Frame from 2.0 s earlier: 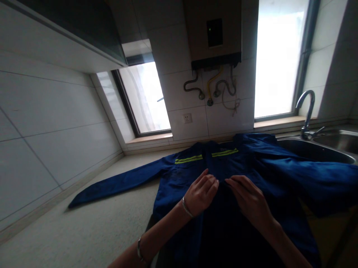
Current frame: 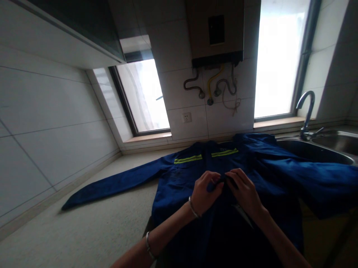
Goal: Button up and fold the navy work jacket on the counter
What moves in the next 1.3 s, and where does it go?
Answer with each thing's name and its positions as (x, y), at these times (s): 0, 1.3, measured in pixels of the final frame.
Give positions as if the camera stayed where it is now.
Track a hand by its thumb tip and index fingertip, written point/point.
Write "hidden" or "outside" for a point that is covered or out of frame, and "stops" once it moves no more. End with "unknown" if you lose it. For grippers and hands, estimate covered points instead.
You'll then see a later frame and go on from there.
left hand: (224, 185)/(222, 175) (228, 191)/(227, 190)
right hand: (230, 181)/(223, 179) (227, 198)/(228, 212)

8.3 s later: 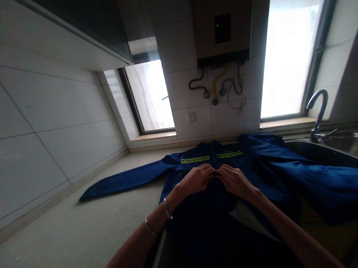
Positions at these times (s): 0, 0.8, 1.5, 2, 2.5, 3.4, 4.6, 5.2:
navy work jacket with yellow stripes: (221, 190) (221, 190) (220, 189) (220, 190) (220, 189) (216, 181) (214, 176) (213, 175)
left hand: (214, 176)/(215, 175) (213, 180)/(216, 178) (214, 180)/(218, 179) (216, 183)/(218, 183) (194, 167)/(190, 163) unknown
right hand: (219, 176)/(217, 176) (224, 175)/(217, 173) (225, 183)/(219, 179) (225, 184)/(220, 181) (226, 165)/(225, 158) (213, 149)/(219, 151) (212, 148)/(210, 146) (211, 145)/(211, 145)

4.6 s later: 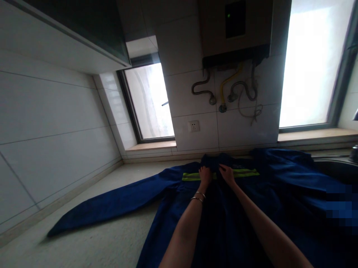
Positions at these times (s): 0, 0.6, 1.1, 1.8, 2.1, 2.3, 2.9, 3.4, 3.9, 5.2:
left hand: (210, 171)/(210, 171) (212, 164)/(213, 165) (211, 165)/(214, 166) (215, 163)/(215, 168) (215, 163)/(214, 165) (215, 164)/(214, 164) (218, 166)/(217, 166) (214, 167)/(215, 169) (214, 166)/(216, 165) (217, 164)/(216, 167)

